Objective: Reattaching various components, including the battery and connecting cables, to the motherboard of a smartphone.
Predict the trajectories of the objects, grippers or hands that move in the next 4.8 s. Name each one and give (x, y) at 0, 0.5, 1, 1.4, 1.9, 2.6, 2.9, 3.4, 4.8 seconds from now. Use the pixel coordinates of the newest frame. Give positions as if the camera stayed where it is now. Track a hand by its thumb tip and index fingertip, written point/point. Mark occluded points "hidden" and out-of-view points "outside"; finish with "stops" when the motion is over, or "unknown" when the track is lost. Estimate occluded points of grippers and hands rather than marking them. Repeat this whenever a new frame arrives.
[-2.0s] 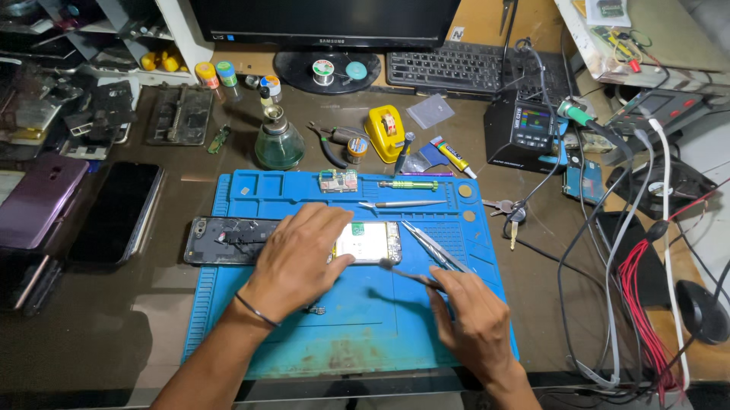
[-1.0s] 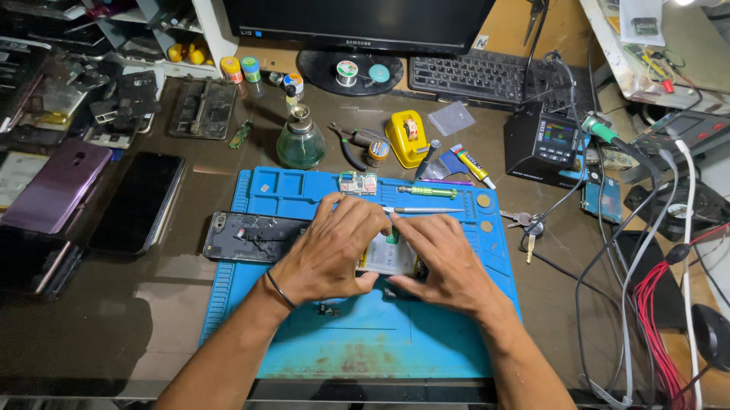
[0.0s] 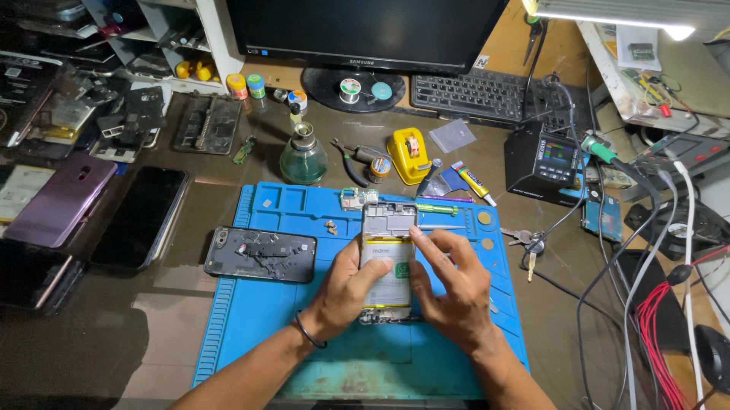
opened smartphone with exposed battery: (388, 262) (389, 268) (389, 269) (389, 268) (370, 249) (376, 268) (366, 265) (355, 255) (327, 232)
dark cleaning toothbrush: (433, 320) (433, 320) (433, 320) (433, 320) (433, 320) (438, 200) (341, 134) (333, 138) (331, 145)
left hand: (389, 261)/(403, 233) (389, 267)/(407, 240) (393, 269)/(409, 244) (394, 264)/(411, 243) (380, 248)/(397, 236) (395, 289)/(400, 232) (383, 282)/(388, 226) (376, 269)/(373, 215) (347, 233)/(349, 210)
right hand: (415, 261)/(415, 230) (414, 266)/(409, 253) (414, 269)/(408, 256) (419, 268)/(407, 259) (441, 267)/(438, 256) (445, 212)/(438, 197) (349, 138)/(347, 131) (351, 142)/(343, 136) (341, 147)/(338, 144)

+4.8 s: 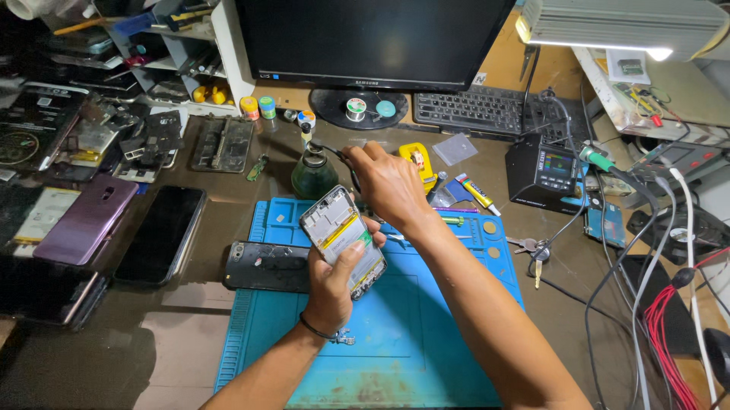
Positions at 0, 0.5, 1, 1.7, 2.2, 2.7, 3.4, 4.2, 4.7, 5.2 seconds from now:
opened smartphone with exposed battery: (343, 243) (343, 242) (339, 239) (375, 246) (417, 252) (413, 326) (406, 272) (407, 277) (403, 271) (397, 292)
dark cleaning toothbrush: (346, 161) (349, 143) (383, 164) (459, 303) (497, 285) (477, 283) (456, 293) (453, 293) (459, 294) (438, 375)
left hand: (363, 243)/(364, 221) (358, 242)/(365, 221) (332, 229)/(361, 211) (382, 253)/(378, 212) (364, 251)/(413, 234) (433, 335)/(453, 321) (417, 281)/(425, 241) (417, 286)/(428, 246) (416, 283)/(424, 246) (387, 252)/(428, 273)
right hand: (353, 163)/(350, 160) (357, 155)/(350, 142) (391, 173)/(381, 157) (459, 317)/(452, 298) (463, 288)/(464, 270) (456, 299)/(445, 276) (458, 310)/(459, 278) (452, 305)/(454, 276) (456, 305)/(459, 275) (424, 347)/(427, 332)

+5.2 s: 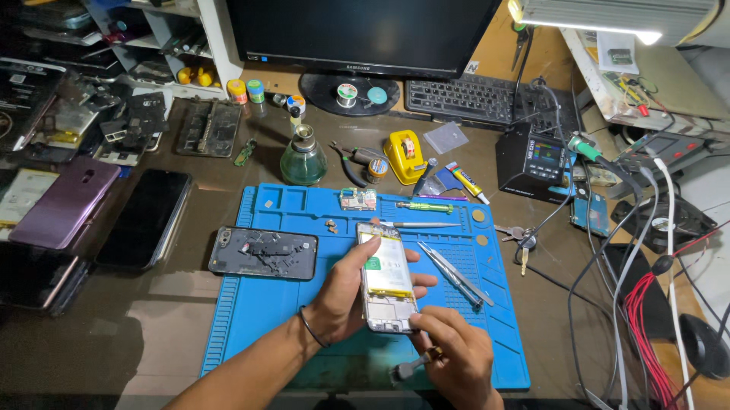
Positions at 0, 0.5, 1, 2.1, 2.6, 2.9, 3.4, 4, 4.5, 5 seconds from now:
opened smartphone with exposed battery: (387, 278) (436, 275) (395, 265) (399, 255) (399, 257) (399, 254) (398, 255) (400, 255) (394, 251) (364, 244)
dark cleaning toothbrush: (425, 359) (502, 342) (476, 290) (442, 277) (441, 285) (434, 296) (432, 292) (448, 283) (464, 284) (442, 287)
left hand: (377, 238)/(418, 259) (420, 286)/(401, 215) (409, 271)/(422, 255) (402, 269)/(419, 235) (402, 271)/(422, 239) (401, 269)/(418, 238) (399, 271)/(419, 237) (401, 269)/(418, 237) (401, 266)/(413, 237) (373, 234)/(385, 209)
right hand: (413, 332)/(416, 317) (457, 309)/(473, 308) (441, 302)/(460, 268) (450, 297)/(451, 270) (447, 300)/(446, 274) (436, 309)/(439, 280) (437, 303)/(438, 276) (450, 297)/(451, 271) (466, 299)/(468, 271) (448, 298)/(437, 277)

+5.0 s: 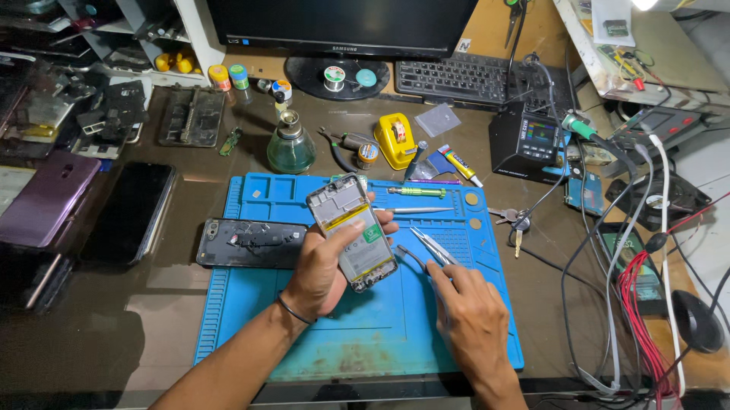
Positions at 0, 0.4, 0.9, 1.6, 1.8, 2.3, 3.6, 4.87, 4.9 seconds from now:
opened smartphone with exposed battery: (352, 232) (331, 215) (345, 218) (357, 284) (311, 246) (326, 244) (371, 280) (390, 272) (390, 273)
dark cleaning toothbrush: (430, 273) (429, 215) stops
small charging-port circuit board: hidden (327, 314) (327, 314) (327, 314) (327, 314) hidden (409, 222) (461, 194) (461, 195)
left hand: (361, 223)/(373, 196) (329, 193)/(346, 178) (343, 205)/(353, 177) (354, 308)/(384, 227) (330, 278)/(322, 204) (361, 246)/(335, 201) (374, 256)/(371, 226) (429, 315)/(445, 300) (431, 317)/(444, 301)
right hand: (440, 284)/(428, 263) (447, 219)/(432, 212) (390, 221)/(379, 206) (377, 251)/(369, 257) (383, 242)/(372, 249) (342, 321)/(344, 320) (419, 223)/(417, 211) (467, 202)/(467, 191) (466, 203)/(465, 191)

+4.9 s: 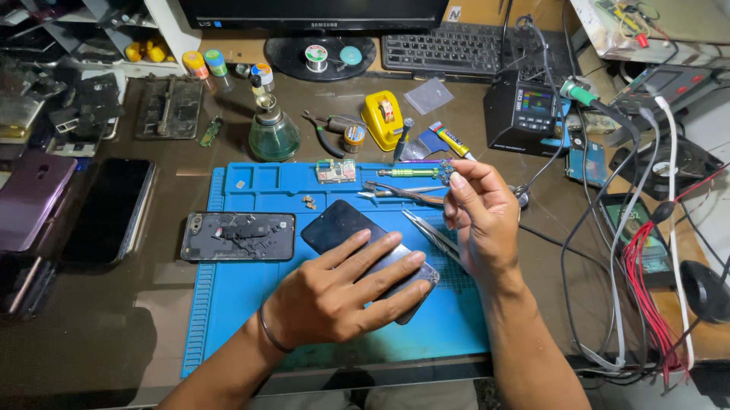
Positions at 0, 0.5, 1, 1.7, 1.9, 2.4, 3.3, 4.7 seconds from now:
opened smartphone with exposed battery: (370, 260) (362, 263) (360, 266) (359, 267) (359, 268) stops
small charging-port circuit board: (446, 172) (410, 205) (378, 218) (375, 218) (371, 219) (371, 220) (369, 222) (363, 227)
left hand: (414, 303)/(427, 286) (369, 247)/(367, 205) (367, 250)/(367, 199) (365, 248)/(367, 206) (365, 246)/(367, 210) (361, 239)/(367, 211) (360, 231)/(370, 215) (356, 223)/(360, 224)
right hand: (453, 179)/(453, 167) (421, 206)/(419, 194) (392, 215)/(392, 208) (388, 214)/(388, 207) (385, 216)/(384, 209) (386, 215)/(383, 209) (382, 219)/(379, 215) (372, 224)/(370, 216)

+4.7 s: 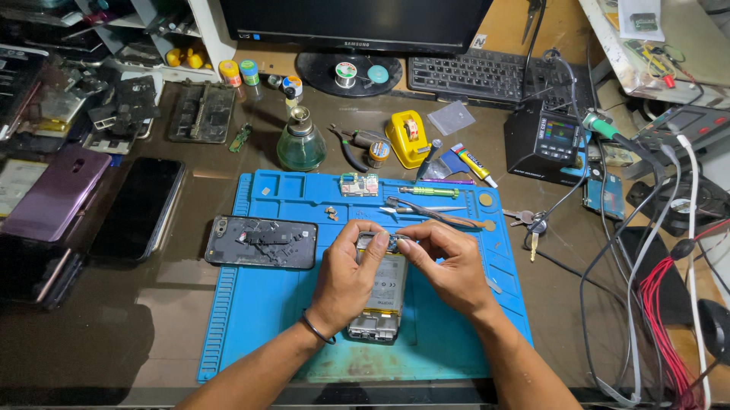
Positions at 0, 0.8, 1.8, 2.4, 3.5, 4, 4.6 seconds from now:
left hand: (383, 238)/(385, 239) (387, 247)/(388, 240) (387, 246)/(393, 242) (383, 241)/(388, 238) (383, 253)/(393, 237) (377, 249)/(392, 237) (375, 248)/(391, 233)
right hand: (399, 241)/(397, 232) (403, 242)/(399, 236) (402, 244)/(400, 245) (420, 231)/(405, 232) (401, 246)/(402, 250) (424, 234)/(420, 227) (404, 255)/(400, 252)

